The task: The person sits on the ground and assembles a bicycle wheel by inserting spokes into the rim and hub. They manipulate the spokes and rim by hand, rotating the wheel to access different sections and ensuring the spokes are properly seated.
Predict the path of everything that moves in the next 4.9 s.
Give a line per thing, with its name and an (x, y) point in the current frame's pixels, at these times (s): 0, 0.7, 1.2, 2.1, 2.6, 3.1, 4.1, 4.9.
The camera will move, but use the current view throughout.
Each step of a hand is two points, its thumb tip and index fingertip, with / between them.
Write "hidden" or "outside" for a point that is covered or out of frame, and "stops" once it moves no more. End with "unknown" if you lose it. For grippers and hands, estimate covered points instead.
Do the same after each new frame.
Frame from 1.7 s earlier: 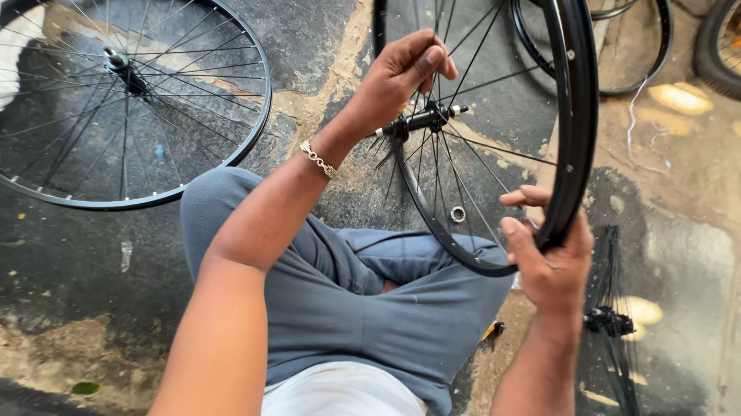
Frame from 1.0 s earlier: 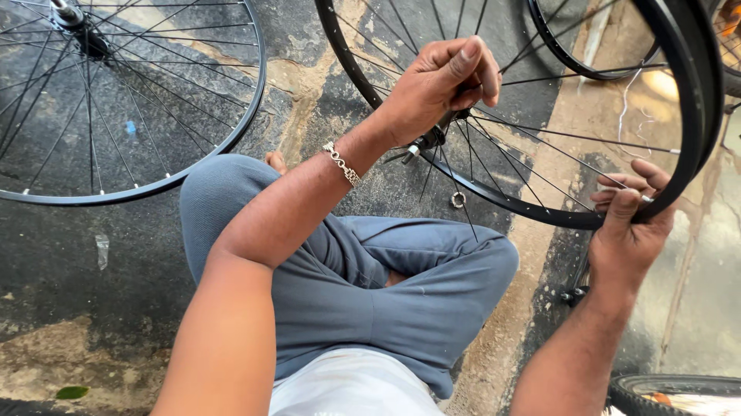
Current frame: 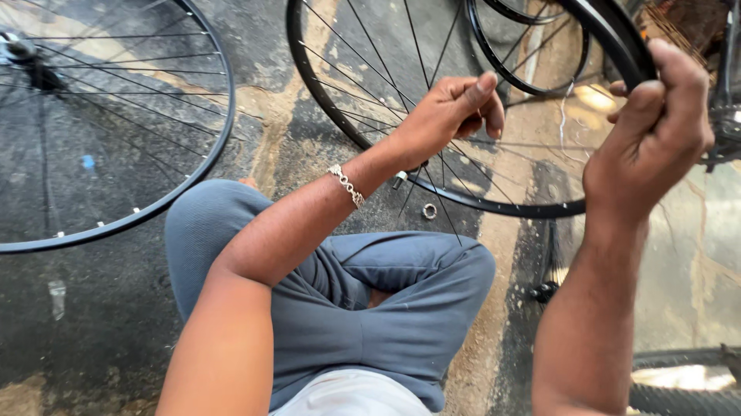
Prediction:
partly laced black bicycle wheel: (457, 81) (466, 93) (468, 88) (470, 69) (466, 63) (460, 58) (457, 56) (454, 57)
left hand: (488, 77)/(491, 127) (551, 24)/(551, 69) (551, 13)/(550, 59) outside/(556, 47) outside/(549, 50) outside/(545, 50) outside/(541, 50) outside/(535, 51)
right hand: (642, 94)/(649, 61) outside/(697, 79) outside/(709, 65) outside outside outside outside outside

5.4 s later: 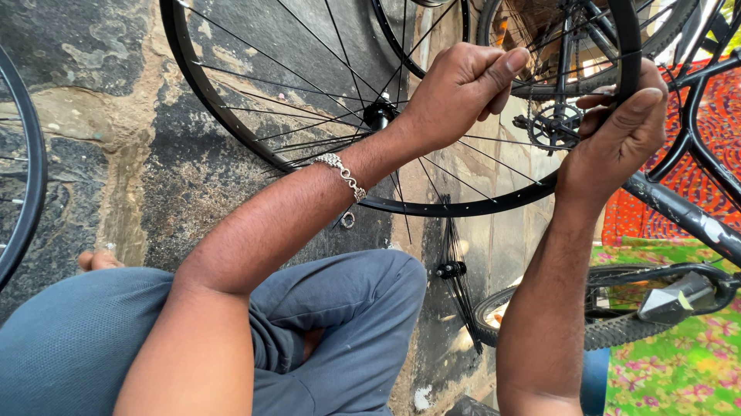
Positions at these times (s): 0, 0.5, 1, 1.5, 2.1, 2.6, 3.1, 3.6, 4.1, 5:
partly laced black bicycle wheel: (394, 95) (407, 87) (406, 78) (400, 113) (388, 123) (387, 125) (389, 124) (395, 123) (399, 121) (409, 113)
left hand: (522, 58)/(489, 106) (447, 15)/(451, 71) outside/(454, 62) (511, 96)/(481, 136) (519, 134)/(477, 158) (521, 132)/(475, 157) (526, 134)/(475, 160) (515, 107)/(483, 141) (508, 80)/(485, 121) (532, 30)/(520, 79)
right hand: (649, 101)/(613, 71) (645, 85)/(607, 66) (653, 84)/(613, 63) (686, 157)/(606, 98) (723, 195)/(616, 89) (722, 201)/(623, 86) (730, 200)/(622, 86) (720, 192)/(630, 84) (705, 184)/(633, 87) (685, 116)/(641, 93)

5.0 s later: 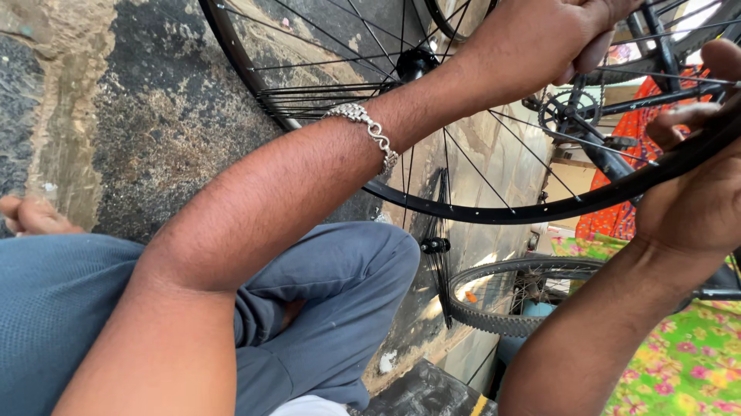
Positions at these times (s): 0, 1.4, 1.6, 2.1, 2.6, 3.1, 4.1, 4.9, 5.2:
partly laced black bicycle wheel: (440, 75) (452, 79) (453, 70) (456, 71) (459, 82) (493, 272) (433, 363) (360, 302) (268, 251)
left hand: outside/(589, 58) outside/(634, 44) outside/(597, 64) outside/(610, 57) outside/(615, 54) (583, 231)/(496, 232) (460, 357)/(404, 312) (344, 358)/(334, 306) (127, 308)/(206, 302)
right hand: outside/(715, 100) outside outside outside outside (550, 344)/(616, 335) outside/(533, 415) (478, 337)/(493, 300) (391, 242)/(395, 234)

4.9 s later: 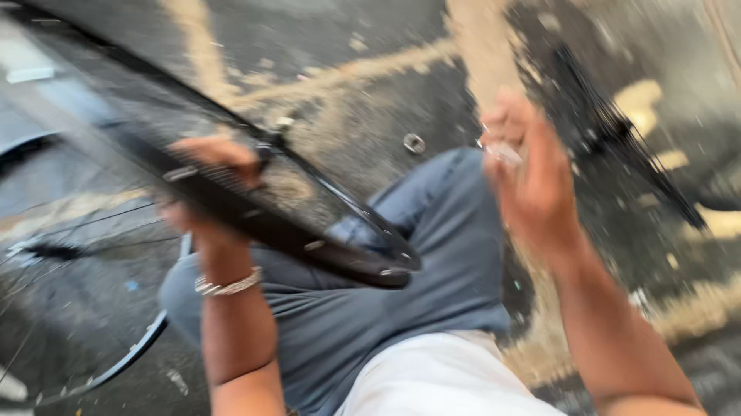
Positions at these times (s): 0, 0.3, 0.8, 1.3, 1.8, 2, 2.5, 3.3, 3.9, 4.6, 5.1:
partly laced black bicycle wheel: (220, 156) (251, 174) (270, 158) (244, 132) (276, 105) (276, 108) (255, 116) (244, 122) (243, 122) (240, 118) (248, 97)
small silver spoke nipple: hidden hidden hidden hidden (530, 134) (559, 112) (493, 64) (374, 129) (368, 133) (347, 144) hidden
left hand: (187, 175)/(219, 167) (136, 187)/(192, 193) (196, 196)/(214, 195) (273, 147)/(282, 150) (244, 105)/(285, 141) (242, 104)/(286, 138) (231, 94)/(285, 130) (315, 130)/(300, 139) (318, 130)/(296, 141) (317, 130)/(272, 142) (301, 95)/(278, 103)
right hand: (490, 160)/(508, 111) (510, 145)/(513, 135) (482, 146)/(484, 139) (474, 144)/(476, 136) (526, 115)/(526, 110) (564, 106)/(562, 102) (503, 66)/(497, 62) (379, 126)/(381, 96) (381, 135)/(377, 110) (363, 142)/(345, 119) (472, 14)/outside

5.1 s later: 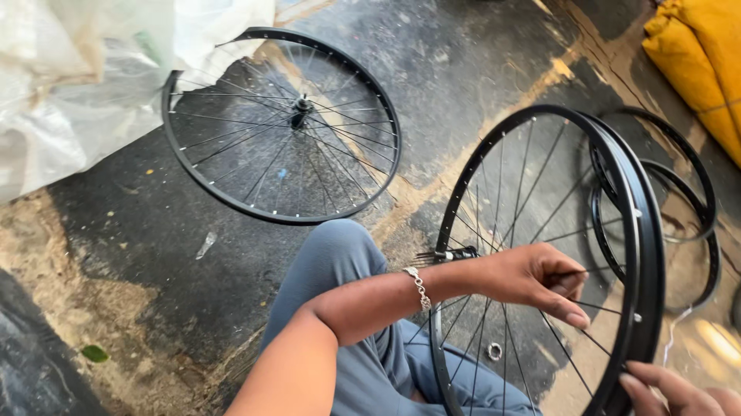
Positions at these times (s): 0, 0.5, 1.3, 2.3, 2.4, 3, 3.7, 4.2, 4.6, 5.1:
partly laced black bicycle wheel: (542, 272) (543, 268) (528, 272) (528, 272) (527, 272) (529, 273) (528, 272) (530, 271) (533, 285) (537, 283)
small silver spoke nipple: hidden hidden hidden outside outside (617, 400) (602, 392) (597, 387) (610, 391) (614, 378)
left hand: (581, 319)/(544, 289) (587, 326)/(546, 294) (557, 342)/(517, 296) (551, 342)/(514, 297) (549, 343)/(512, 295) (543, 337)/(539, 325) (537, 335)/(528, 319) (538, 336)/(529, 319) (545, 334)/(546, 321) (549, 326)/(543, 320)
right hand: (630, 371)/(643, 366) (626, 358)/(631, 350) (615, 408)/(629, 391) outside outside (626, 415)/(637, 409) (611, 405)/(619, 394) (608, 401)/(617, 389) (614, 412)/(637, 392) (613, 390)/(633, 368)

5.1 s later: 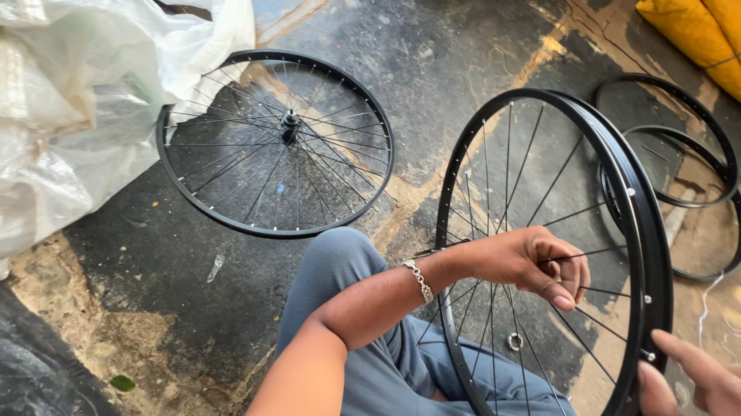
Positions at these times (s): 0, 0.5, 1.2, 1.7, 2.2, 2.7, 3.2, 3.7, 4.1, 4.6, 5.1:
partly laced black bicycle wheel: (549, 266) (533, 259) (529, 254) (526, 254) (529, 253) (528, 252) (540, 265) stops
small silver spoke nipple: (648, 355) hidden hidden (601, 349) (601, 351) (600, 352) (656, 385) outside (706, 410) (710, 411) (671, 384)
left hand: (567, 308)/(560, 303) (547, 316)/(535, 299) (537, 309)/(526, 293) (534, 307)/(527, 294) (535, 308)/(526, 294) (539, 310)/(527, 294) (578, 331)/(567, 316) (593, 339)/(576, 323) stops
right hand: (650, 367)/(667, 342) (624, 389)/(631, 368) (603, 376)/(614, 356) (600, 371)/(618, 355) (601, 377)/(613, 361) (604, 379)/(621, 360) outside/(715, 404) outside outside outside outside

